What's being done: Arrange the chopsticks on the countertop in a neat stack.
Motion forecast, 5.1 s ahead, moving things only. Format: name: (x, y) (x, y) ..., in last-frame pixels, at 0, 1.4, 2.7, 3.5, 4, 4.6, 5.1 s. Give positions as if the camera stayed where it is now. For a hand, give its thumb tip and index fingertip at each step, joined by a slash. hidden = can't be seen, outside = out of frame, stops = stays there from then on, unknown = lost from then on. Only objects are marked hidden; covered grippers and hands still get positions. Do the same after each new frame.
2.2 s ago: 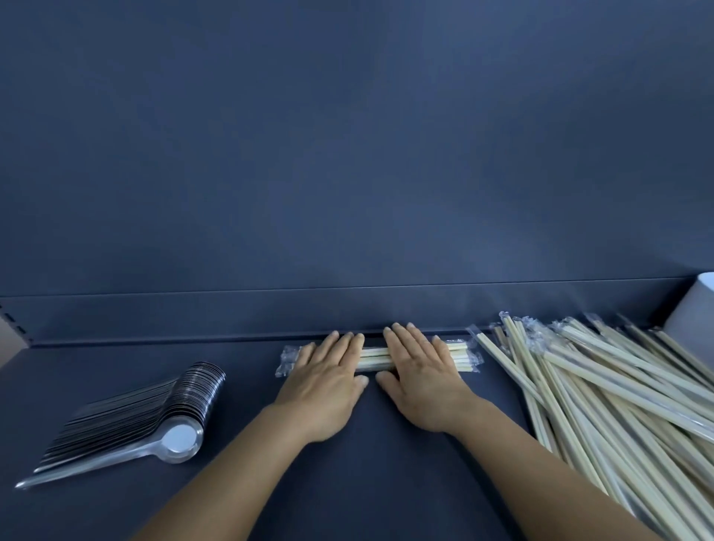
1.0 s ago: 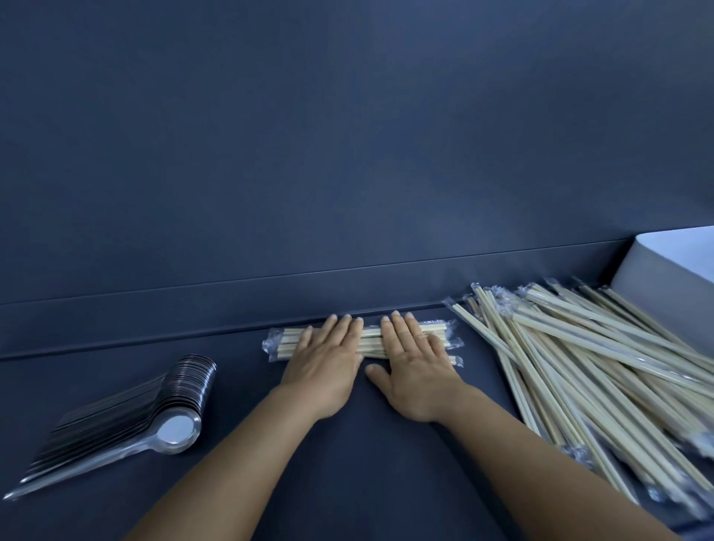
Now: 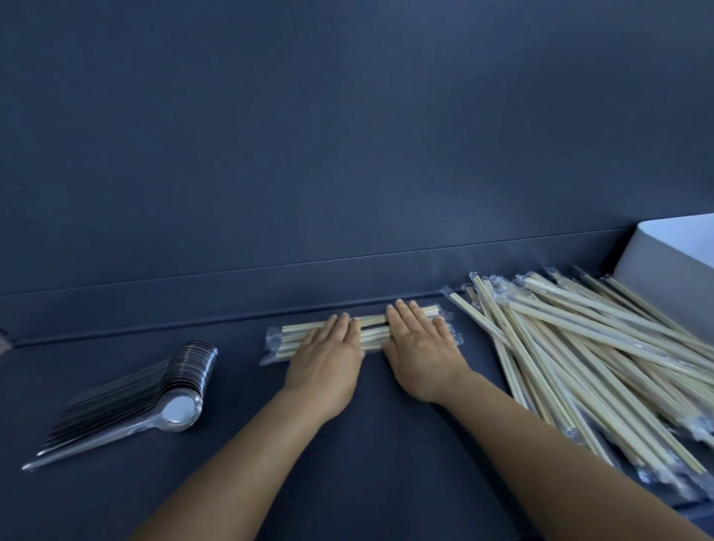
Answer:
bunch of wrapped chopsticks: hidden hidden (487, 343) (508, 335) (527, 262) (417, 270) (421, 327)
left hand: (359, 340)/(353, 305) (398, 331)/(389, 292) (506, 342)/(499, 337) (533, 314)/(539, 315) (564, 250)/(573, 246) (479, 284)/(464, 237) (504, 296)/(477, 298)
right hand: (384, 337)/(391, 301) (423, 329)/(418, 292) (566, 351)/(563, 337) (593, 337)/(585, 312) (616, 245)/(590, 258) (406, 326)/(383, 302) (396, 382)/(379, 373)

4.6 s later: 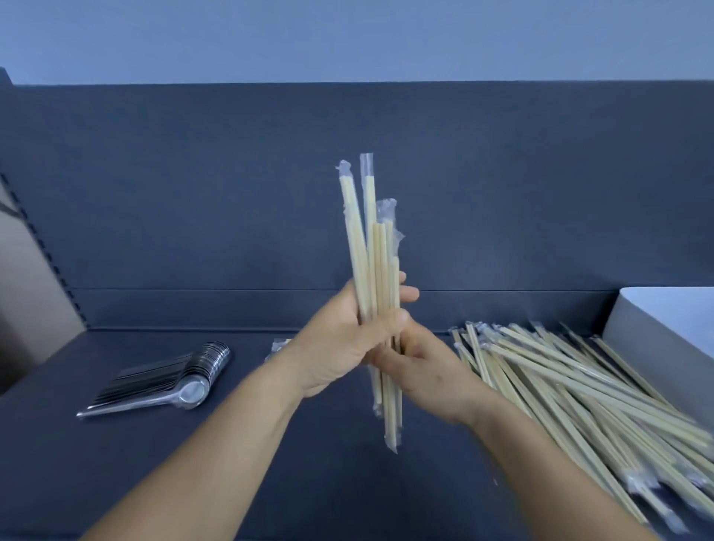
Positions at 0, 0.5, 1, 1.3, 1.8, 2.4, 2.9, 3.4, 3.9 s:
bunch of wrapped chopsticks: (380, 301) (379, 347) (378, 334) (357, 390) (352, 373) (358, 373) (357, 373) (339, 376) (339, 376)
bunch of wrapped chopsticks: hidden hidden hidden hidden hidden hidden hidden (484, 399) (494, 419)
left hand: (406, 311)/(406, 277) (417, 320)/(408, 323) (345, 286)/(311, 213) (326, 386)/(347, 360) (330, 376)/(341, 341) (342, 375)/(347, 342) (347, 372)/(349, 332) (498, 406)/(471, 386) (514, 416)/(483, 378)
right hand: (358, 340)/(345, 320) (348, 385)/(336, 377) (382, 357)/(379, 354) (378, 395)/(361, 372) (372, 378)/(357, 345) (364, 374)/(375, 340) (364, 374)/(378, 336) (520, 392)/(524, 350) (559, 392)/(572, 362)

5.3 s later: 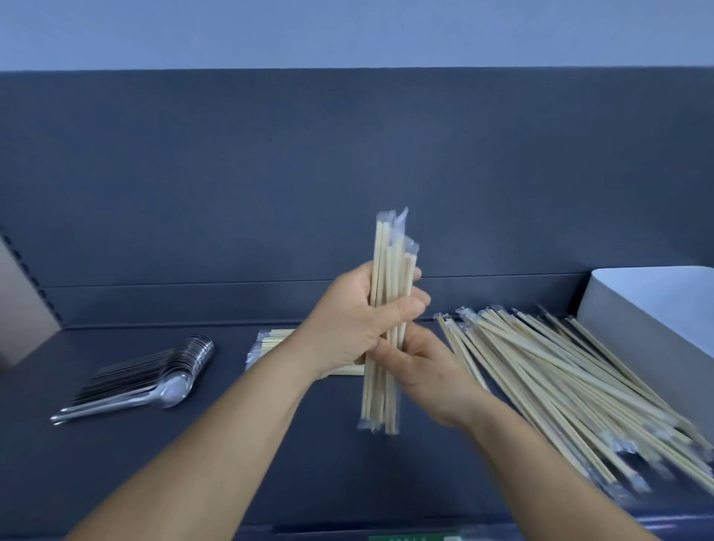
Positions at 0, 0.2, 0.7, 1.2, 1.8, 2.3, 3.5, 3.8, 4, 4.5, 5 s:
bunch of wrapped chopsticks: (388, 320) (378, 339) (344, 315) (336, 361) (333, 374) (336, 377) (328, 386) (328, 386) (328, 386) hidden hidden
bunch of wrapped chopsticks: hidden hidden hidden (473, 385) (473, 385) (473, 385) (488, 389) (485, 390) (490, 376) (462, 297) (449, 342)
left hand: (422, 301)/(418, 274) (410, 323)/(404, 323) (360, 283)/(317, 225) (289, 367)/(324, 339) (324, 378)/(329, 339) (323, 382)/(314, 340) (468, 395)/(466, 353) (460, 379)/(465, 356) (467, 354)/(453, 328) (498, 280)/(492, 262) (490, 306)/(480, 308)
right hand: (362, 336)/(353, 338) (348, 374)/(337, 368) (358, 359)/(352, 367) (356, 358)/(344, 340) (337, 381)/(350, 334) (356, 385)/(402, 334) (477, 393)/(491, 375) (479, 383)/(482, 382) (478, 377)/(489, 380) (429, 324)/(434, 334) (409, 369)/(406, 378)

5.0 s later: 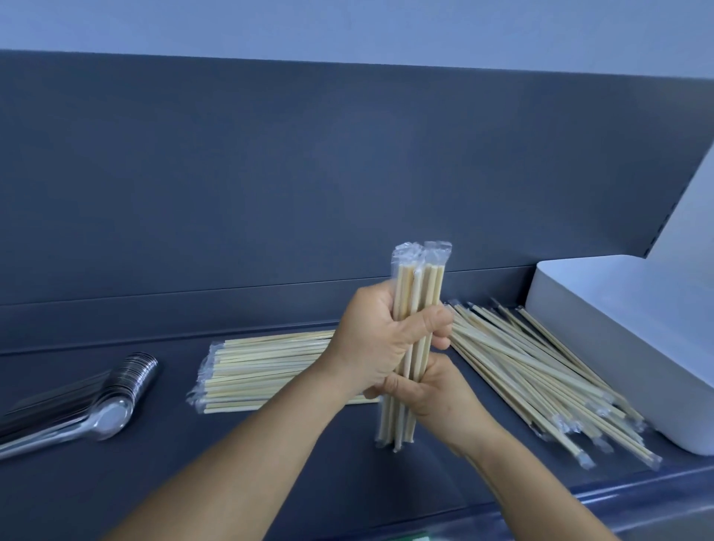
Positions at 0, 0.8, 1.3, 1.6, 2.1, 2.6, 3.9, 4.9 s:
bunch of wrapped chopsticks: (409, 344) (299, 384) (296, 394) (300, 408) (310, 407) (283, 417) (283, 417) hidden
bunch of wrapped chopsticks: hidden hidden hidden hidden hidden hidden (477, 358) (430, 281)
left hand: (447, 306)/(438, 308) (248, 391)/(290, 359) (285, 409)/(288, 362) (284, 414)/(292, 364) (300, 407)/(304, 356) (450, 406)/(447, 357) (443, 373)/(446, 336) (431, 272)/(444, 252)
right hand: (371, 375)/(369, 383) (301, 383)/(303, 367) (310, 403)/(299, 364) (308, 412)/(321, 357) (316, 403)/(333, 348) (477, 382)/(491, 342) (458, 353)/(468, 348) (406, 293)/(392, 303)

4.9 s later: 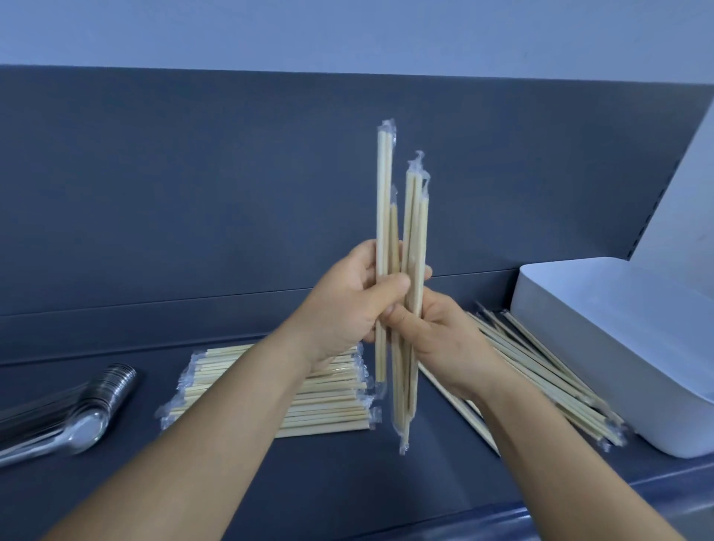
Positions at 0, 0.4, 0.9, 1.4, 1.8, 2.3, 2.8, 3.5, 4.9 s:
bunch of wrapped chopsticks: (400, 288) (389, 353) (365, 347) (286, 355) (278, 364) (278, 377) (281, 391) hidden hidden
left hand: (401, 279)/(414, 259) (427, 290)/(425, 293) (391, 269)/(389, 287) (247, 355)/(274, 340) (221, 379)/(262, 356) (266, 388)/(269, 359) (271, 418)/(271, 366) (389, 404)/(390, 353) (468, 295)/(471, 277)
right hand: (377, 300)/(364, 310) (366, 355)/(358, 353) (344, 377)/(337, 382) (289, 355)/(293, 352) (306, 361)/(290, 352) (287, 390)/(291, 367) (281, 423)/(300, 365) (409, 393)/(436, 341) (416, 332)/(421, 348)

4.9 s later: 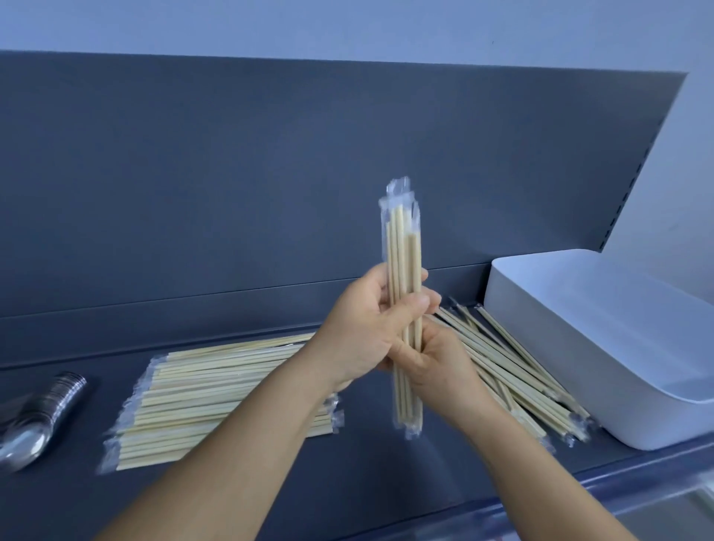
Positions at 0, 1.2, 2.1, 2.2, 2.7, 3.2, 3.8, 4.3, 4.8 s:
bunch of wrapped chopsticks: (404, 309) (244, 339) (248, 349) (246, 352) (242, 357) (256, 360) hidden hidden hidden
bunch of wrapped chopsticks: hidden hidden hidden hidden hidden hidden (472, 378) (436, 390) (434, 290)
left hand: (424, 292)/(427, 273) (177, 352)/(225, 325) (226, 361)/(233, 331) (226, 366)/(231, 334) (241, 373)/(233, 338) (251, 360)/(242, 327) (409, 394)/(404, 346) (408, 386)/(403, 340) (432, 256)/(438, 250)
right hand: (374, 331)/(380, 348) (256, 336)/(261, 334) (264, 359)/(275, 346) (257, 367)/(271, 336) (252, 370)/(266, 336) (274, 352)/(303, 322) (432, 382)/(430, 349) (414, 368)/(419, 358) (407, 269)/(398, 289)

